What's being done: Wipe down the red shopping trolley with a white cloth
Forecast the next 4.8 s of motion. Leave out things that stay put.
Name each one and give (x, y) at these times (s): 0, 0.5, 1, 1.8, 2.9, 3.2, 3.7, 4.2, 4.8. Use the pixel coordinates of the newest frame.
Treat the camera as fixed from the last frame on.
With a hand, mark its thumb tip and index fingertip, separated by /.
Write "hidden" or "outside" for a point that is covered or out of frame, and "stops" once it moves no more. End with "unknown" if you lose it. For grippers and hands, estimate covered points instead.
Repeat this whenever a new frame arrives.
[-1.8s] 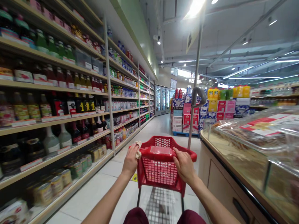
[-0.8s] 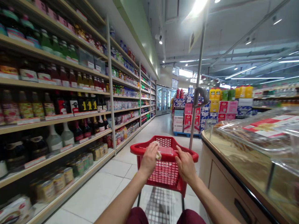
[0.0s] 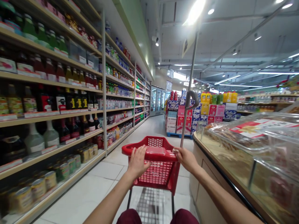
red shopping trolley: (153, 164) (154, 165) (153, 165) (157, 161) (156, 164) (155, 164) (158, 165) stops
white cloth: (175, 151) (181, 151) (174, 152) (166, 150) (168, 151) (170, 150) (172, 154) (174, 149) (166, 145)
left hand: (149, 162)/(147, 148) (147, 160)/(148, 148) (147, 160)/(147, 148) (146, 158)/(149, 148) (147, 158)/(148, 148) (146, 158)/(147, 148) (149, 158)/(150, 148) (154, 159)/(154, 149) (154, 155)/(148, 153)
right hand: (176, 152)/(172, 150) (181, 152)/(177, 149) (176, 155)/(171, 151) (166, 154)/(164, 147) (172, 152)/(169, 151) (176, 152)/(171, 150) (171, 147)/(170, 145) (176, 150)/(171, 145) (167, 147)/(162, 145)

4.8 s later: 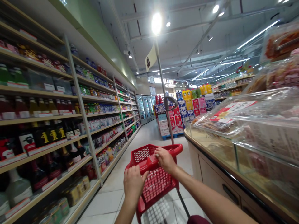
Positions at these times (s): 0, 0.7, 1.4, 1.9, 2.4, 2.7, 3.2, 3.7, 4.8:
red shopping trolley: (153, 177) (153, 168) (149, 172) (151, 177) (151, 176) (152, 177) stops
white cloth: (156, 153) (165, 154) (168, 153) (177, 152) (187, 147) (187, 173) (186, 160) (191, 151) (188, 141)
left hand: (146, 169)/(140, 168) (163, 169)/(157, 160) (158, 170)/(153, 163) (153, 191)/(150, 174) (151, 194)/(151, 175) (152, 193)/(152, 175) (153, 195)/(154, 175) stops
right hand: (158, 155)/(153, 154) (167, 153)/(163, 153) (172, 154)/(168, 153) (178, 153)/(174, 150) (192, 154)/(186, 146) (192, 176)/(184, 167) (193, 168)/(187, 159) (198, 159)/(192, 150) (191, 146)/(185, 140)

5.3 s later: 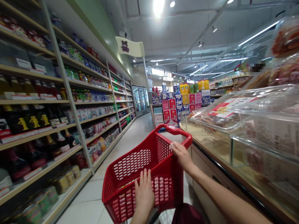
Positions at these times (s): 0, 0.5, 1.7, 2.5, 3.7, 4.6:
red shopping trolley: (147, 172) (147, 173) (149, 174) (154, 167) (151, 159) (153, 159)
white cloth: (172, 147) (162, 158) (150, 165) (126, 189) (112, 173) (117, 174)
left hand: (147, 192)/(149, 171) (140, 198)/(141, 177) (133, 195)/(134, 180) (123, 190)/(128, 182) (117, 177)/(120, 170) (119, 176)/(119, 169)
right hand: (174, 152)/(168, 149) (167, 163)/(160, 159) (155, 166)/(151, 158) (159, 165)/(158, 163) (154, 158)/(155, 158) (154, 159)/(155, 158)

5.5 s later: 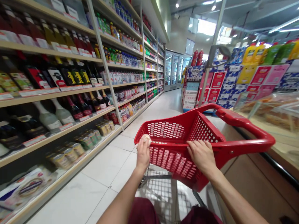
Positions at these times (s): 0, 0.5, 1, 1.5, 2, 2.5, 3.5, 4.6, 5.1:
red shopping trolley: (186, 146) (189, 148) (190, 148) (190, 149) (188, 148) (185, 147) (189, 150) (192, 149) (192, 146)
white cloth: (146, 139) (161, 143) (166, 143) (166, 146) (179, 145) (184, 147) (149, 160) (177, 167) (196, 153)
left hand: (149, 147)/(152, 139) (162, 147)/(166, 141) (163, 148)/(166, 143) (166, 152)/(169, 146) (182, 152)/(186, 146) (187, 152)/(190, 145) (146, 165)/(152, 158) (181, 171)/(187, 165) (195, 169)/(200, 162)
right hand: (189, 146)/(188, 143) (193, 149)/(190, 146) (193, 151)/(189, 146) (197, 154)/(190, 148) (216, 149)/(213, 145) (213, 147)/(210, 143) (218, 148)/(216, 145) (221, 149)/(218, 146) (222, 150)/(218, 146)

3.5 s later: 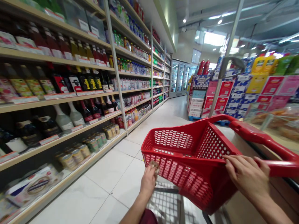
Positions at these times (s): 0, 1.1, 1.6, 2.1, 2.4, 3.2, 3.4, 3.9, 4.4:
white cloth: (154, 166) (184, 177) (204, 163) (208, 180) (226, 176) (248, 155) (207, 177) (195, 164) (285, 144)
left hand: (151, 172)/(158, 165) (188, 181)/(194, 175) (203, 180)/(209, 173) (213, 185)/(221, 182) (224, 196)/(224, 172) (169, 162)/(172, 150) (169, 163)/(173, 151) (177, 164)/(176, 151) (174, 158)/(175, 148)
right hand: (227, 160)/(225, 155) (231, 160)/(228, 157) (233, 162)/(228, 157) (240, 165)/(230, 157) (225, 190)/(226, 172) (252, 180)/(239, 168) (217, 181)/(205, 172) (202, 174)/(194, 164) (274, 162)/(267, 146)

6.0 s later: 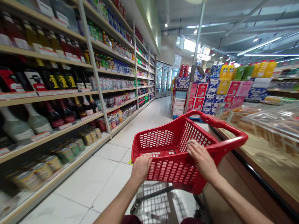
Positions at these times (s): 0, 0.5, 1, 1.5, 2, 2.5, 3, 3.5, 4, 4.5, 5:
red shopping trolley: (175, 154) (175, 149) (173, 143) (177, 143) (173, 141) (171, 140) (171, 141) (174, 140) stops
white cloth: (192, 144) (180, 144) (167, 156) (185, 158) (173, 158) (176, 160) (184, 174) (195, 168) (199, 160) (191, 171) (205, 153)
left hand: (151, 159)/(152, 156) (155, 160)/(156, 159) (161, 171)/(161, 162) (159, 172)/(164, 157) (163, 172)/(168, 157) (159, 167)/(165, 155) (163, 169)/(168, 158) (163, 173)/(168, 159) (162, 172)/(167, 158) (167, 171)/(169, 159) (167, 169)/(170, 157)
right hand: (191, 155)/(184, 148) (179, 151)/(175, 147) (172, 163)/(166, 157) (183, 167)/(178, 159) (176, 169)/(171, 160) (176, 178)/(170, 169) (185, 181)/(178, 174) (199, 183)/(192, 172) (203, 178)/(195, 167) (197, 175)/(192, 165) (204, 172)/(197, 161)

